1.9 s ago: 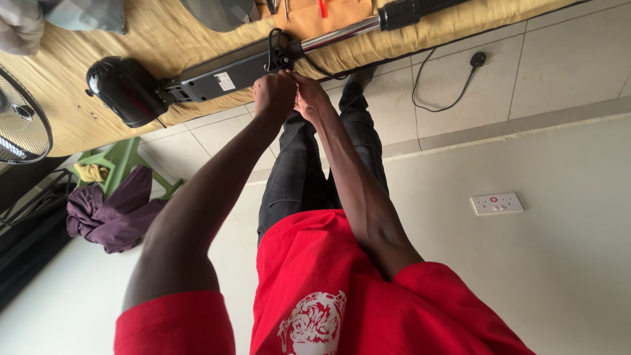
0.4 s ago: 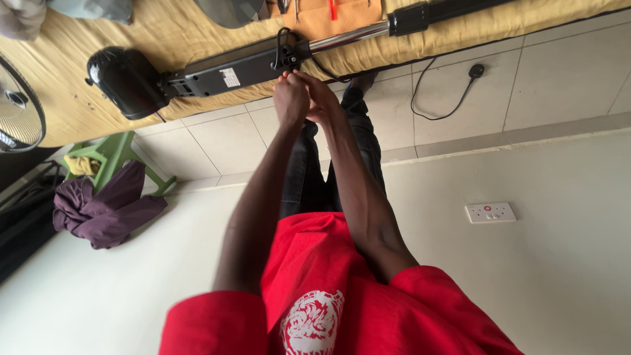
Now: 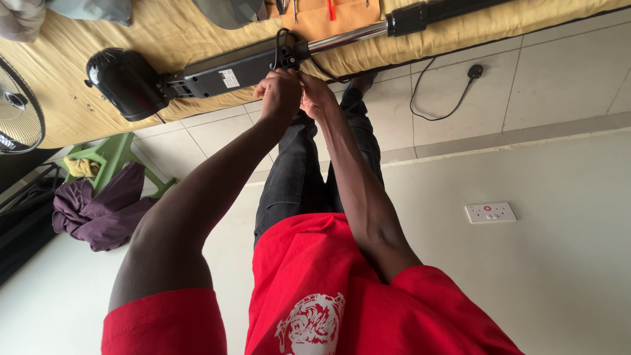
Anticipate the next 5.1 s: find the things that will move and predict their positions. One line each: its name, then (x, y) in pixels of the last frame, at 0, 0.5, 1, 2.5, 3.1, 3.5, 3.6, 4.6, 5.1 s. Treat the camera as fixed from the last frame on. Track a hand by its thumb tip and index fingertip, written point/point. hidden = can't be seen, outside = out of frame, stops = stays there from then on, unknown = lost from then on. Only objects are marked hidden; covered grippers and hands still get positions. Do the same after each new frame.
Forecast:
left hand: (284, 87)/(277, 80) (292, 76)/(295, 86) (284, 92)/(278, 85) (298, 87)/(292, 95) (298, 85)/(292, 90) (288, 93)/(284, 92) (289, 93)/(287, 92) (295, 85)/(289, 92) (290, 86)/(285, 88)
right hand: (293, 66)/(291, 77) (296, 75)/(283, 78) (292, 67)/(289, 77) (294, 73)/(288, 78) (291, 76)/(279, 80) (294, 71)/(289, 77) (295, 69)/(291, 77) (293, 71)/(280, 75) (294, 70)/(291, 77)

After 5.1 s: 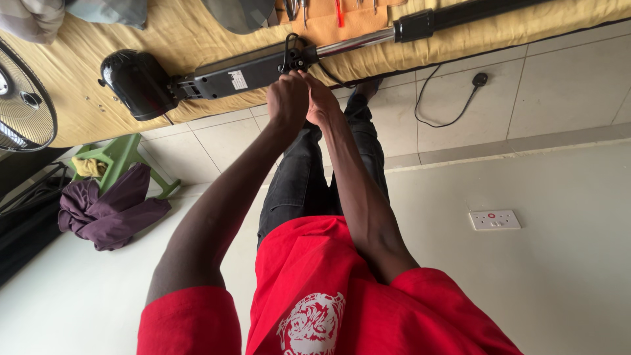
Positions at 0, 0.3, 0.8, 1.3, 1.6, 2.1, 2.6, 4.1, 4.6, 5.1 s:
right hand: (301, 71)/(298, 77) (303, 74)/(293, 81) (303, 68)/(302, 81) (304, 67)/(301, 77) (307, 69)/(298, 74) (308, 65)/(302, 72) (310, 62)/(300, 69) (314, 67)/(300, 79) (356, 78)/(345, 85) (356, 83)/(345, 89)

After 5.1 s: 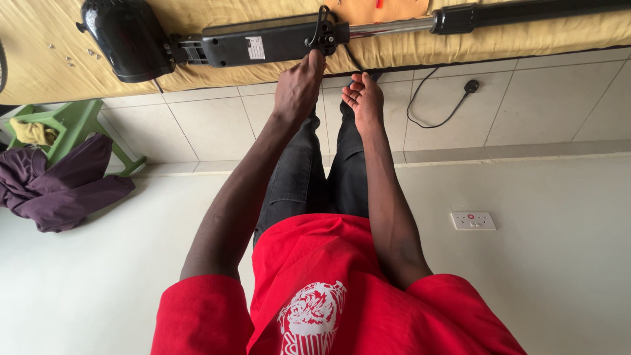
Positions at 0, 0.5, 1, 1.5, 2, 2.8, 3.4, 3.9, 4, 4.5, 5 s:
left hand: (323, 65)/(317, 65) (327, 61)/(322, 59) (327, 60)/(321, 56) (324, 58)/(318, 52) (326, 57)/(316, 52) (319, 54)/(310, 56) stops
right hand: (366, 75)/(354, 80) (366, 75)/(354, 80) (321, 64)/(333, 55) (317, 63)/(315, 50) (318, 64)/(315, 53) (341, 59)/(341, 55) (331, 59)/(330, 52) stops

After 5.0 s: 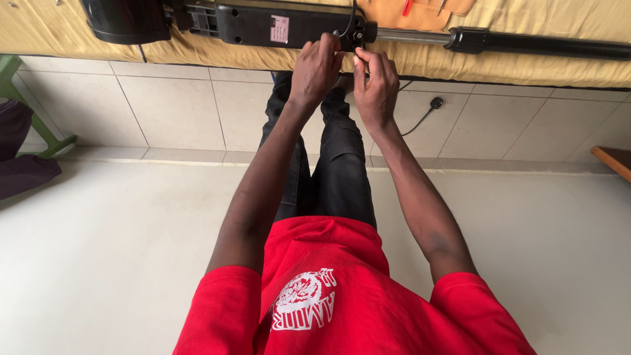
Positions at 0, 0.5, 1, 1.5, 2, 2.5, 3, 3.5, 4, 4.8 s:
left hand: (343, 52)/(333, 48) (348, 56)/(345, 38) (347, 53)/(348, 47) (345, 58)/(345, 52) (344, 59)/(344, 54) (346, 56)/(331, 58) (346, 57)/(332, 58) (343, 58)/(333, 56) stops
right hand: (357, 60)/(359, 53) (354, 60)/(355, 50) (348, 54)/(356, 51) (348, 61)/(355, 55) (348, 61)/(355, 55) (367, 73)/(373, 69) (356, 67)/(360, 63) (346, 59)/(354, 54) (364, 62)/(368, 56) (359, 63)/(363, 59)

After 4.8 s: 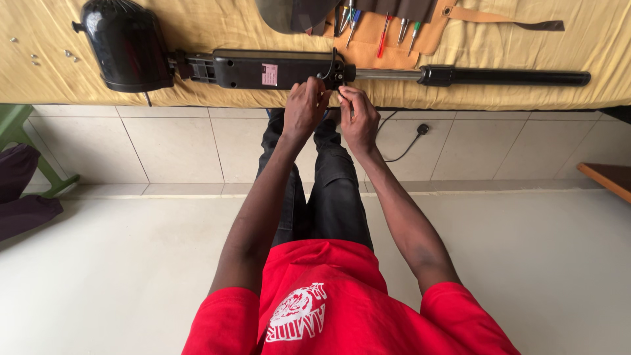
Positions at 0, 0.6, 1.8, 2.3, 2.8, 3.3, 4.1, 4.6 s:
black pedestal fan body with motor and pole: (291, 71) (291, 71) (288, 71) (268, 84) (255, 86) (266, 88) (276, 86) (288, 61)
left hand: (330, 91)/(319, 90) (331, 96)/(333, 88) (285, 80)/(287, 82) (266, 93)/(282, 75) (275, 89)/(298, 60) (285, 86)/(297, 70) (288, 76)/(311, 68) (282, 89)/(297, 67)
right hand: (342, 97)/(345, 93) (335, 100)/(337, 91) (368, 80)/(370, 64) (338, 108)/(352, 111) (339, 111)/(338, 94) (349, 97)/(344, 89) (352, 111)/(364, 107) (360, 96)/(365, 90)

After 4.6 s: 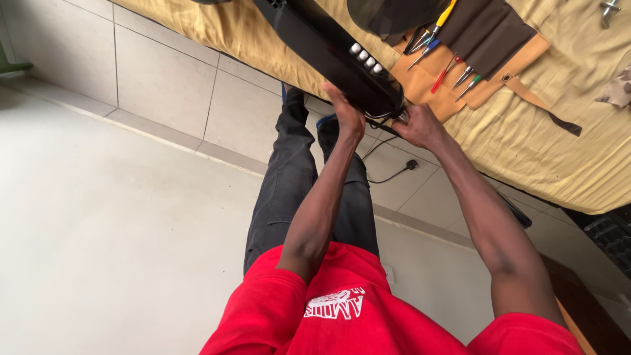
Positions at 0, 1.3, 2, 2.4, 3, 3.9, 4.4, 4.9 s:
black pedestal fan body with motor and pole: (347, 65) (363, 63) (360, 63) stops
left hand: (326, 89)/(343, 72) (350, 66)/(370, 45) (349, 78)/(374, 48) (347, 77)/(373, 48) stops
right hand: (396, 125)/(401, 120) (433, 97)/(440, 86) (411, 108)/(422, 97) (408, 102)/(414, 103) stops

